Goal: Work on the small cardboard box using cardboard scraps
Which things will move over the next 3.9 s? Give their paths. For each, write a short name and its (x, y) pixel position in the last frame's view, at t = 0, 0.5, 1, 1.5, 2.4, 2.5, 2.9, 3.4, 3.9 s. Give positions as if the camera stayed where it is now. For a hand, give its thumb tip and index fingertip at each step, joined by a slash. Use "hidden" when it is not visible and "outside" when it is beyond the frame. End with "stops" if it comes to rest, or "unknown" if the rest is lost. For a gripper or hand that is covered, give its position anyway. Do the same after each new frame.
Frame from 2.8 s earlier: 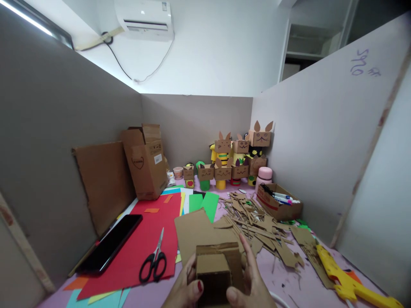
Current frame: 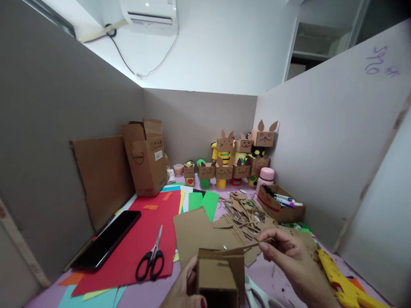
right hand: (260, 242)/(259, 245) (260, 243)/(259, 247) (261, 244)/(260, 247) (254, 239)/(253, 241) (258, 239)/(257, 241) (255, 238)/(254, 240) (244, 245)/(244, 248) (247, 249)/(248, 257) (251, 249)/(253, 257)

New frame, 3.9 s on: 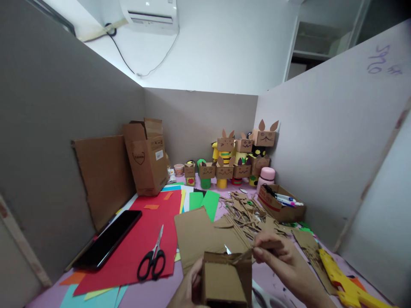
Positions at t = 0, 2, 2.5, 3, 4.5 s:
small cardboard box: (226, 281) (208, 271) (214, 271) (215, 270) (213, 275)
thin cardboard strip: (252, 251) (269, 229) hidden hidden hidden
left hand: outside/(217, 255) (187, 264)/(189, 257) (188, 266)/(196, 253) (196, 279)/(203, 246) (200, 264)/(208, 239)
right hand: (253, 248)/(254, 256) (265, 227)/(269, 226) (268, 224)/(268, 228) (237, 293)/(232, 225) (232, 276)/(232, 228)

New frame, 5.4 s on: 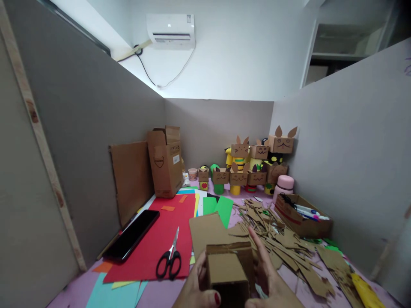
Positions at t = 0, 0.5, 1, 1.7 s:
left hand: (213, 298)/(221, 244) (217, 285)/(222, 251) (197, 247)/(225, 248) (218, 268)/(228, 249)
right hand: outside/(250, 230) (254, 298)/(245, 234) (252, 275)/(244, 240) (250, 283)/(242, 240)

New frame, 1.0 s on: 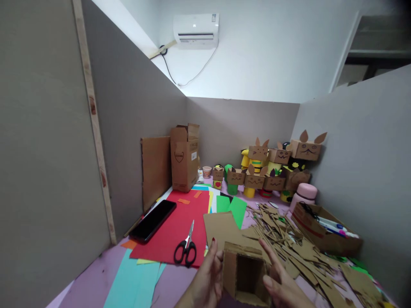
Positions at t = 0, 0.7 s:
left hand: (216, 238)/(242, 244) (237, 260)/(245, 245)

